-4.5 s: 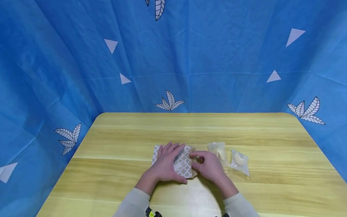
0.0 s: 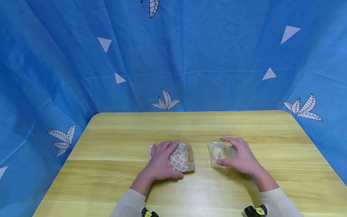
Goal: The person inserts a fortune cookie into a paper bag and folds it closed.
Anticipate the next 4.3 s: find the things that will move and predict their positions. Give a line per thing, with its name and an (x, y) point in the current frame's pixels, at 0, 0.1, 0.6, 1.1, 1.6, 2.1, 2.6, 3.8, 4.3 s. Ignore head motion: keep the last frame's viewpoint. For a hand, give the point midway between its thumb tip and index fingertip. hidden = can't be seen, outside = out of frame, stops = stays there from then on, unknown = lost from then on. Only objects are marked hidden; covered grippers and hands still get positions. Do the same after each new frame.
wrapped fortune cookie: (218, 155) (218, 155) (218, 154) (218, 154) (218, 154) (218, 153) (213, 149) (198, 157) (196, 157)
right hand: (219, 149) (219, 150) (220, 152) (220, 153) (220, 154) (220, 153) (216, 149) (200, 156) (198, 157)

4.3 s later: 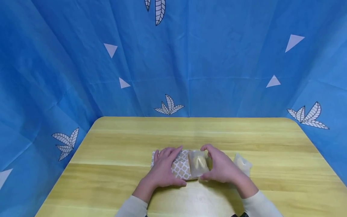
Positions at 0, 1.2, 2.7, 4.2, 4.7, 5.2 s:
wrapped fortune cookie: (199, 163) (197, 163) (192, 163) hidden (192, 160) hidden
right hand: (201, 163) (196, 164) (196, 163) (192, 163) (194, 162) (209, 156)

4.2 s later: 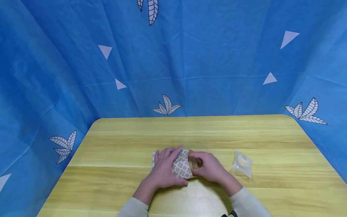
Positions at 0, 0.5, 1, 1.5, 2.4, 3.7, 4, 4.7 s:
wrapped fortune cookie: (242, 163) (242, 163) (242, 163) (242, 163) (242, 163) (243, 163) (244, 163) (233, 162)
right hand: (190, 163) (192, 161) (206, 155) (226, 154) (246, 162) (244, 165) (245, 164) (236, 163)

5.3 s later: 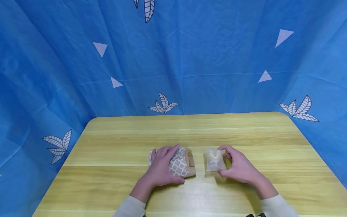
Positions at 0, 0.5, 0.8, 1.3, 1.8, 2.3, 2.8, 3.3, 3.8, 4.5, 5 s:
wrapped fortune cookie: (215, 160) (205, 161) (202, 162) (198, 162) (197, 162) (196, 160) (194, 161) (193, 160) (191, 161) stops
right hand: (218, 160) (209, 161) (205, 161) (202, 160) (201, 160) (199, 159) (196, 159) (200, 157) (198, 160) (195, 161) (194, 161)

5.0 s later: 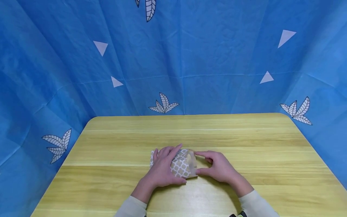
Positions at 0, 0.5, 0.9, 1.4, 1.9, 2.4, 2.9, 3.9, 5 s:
patterned paper bag: (173, 163) (173, 163) (173, 163) (173, 164) (173, 163) (174, 162) (174, 162) (178, 174) (185, 154)
wrapped fortune cookie: (190, 162) (190, 162) (190, 161) (189, 161) (188, 160) hidden hidden hidden (184, 154)
right hand: (195, 161) (194, 163) (193, 163) (193, 163) (189, 162) (189, 162) (197, 154) (195, 158) (200, 150)

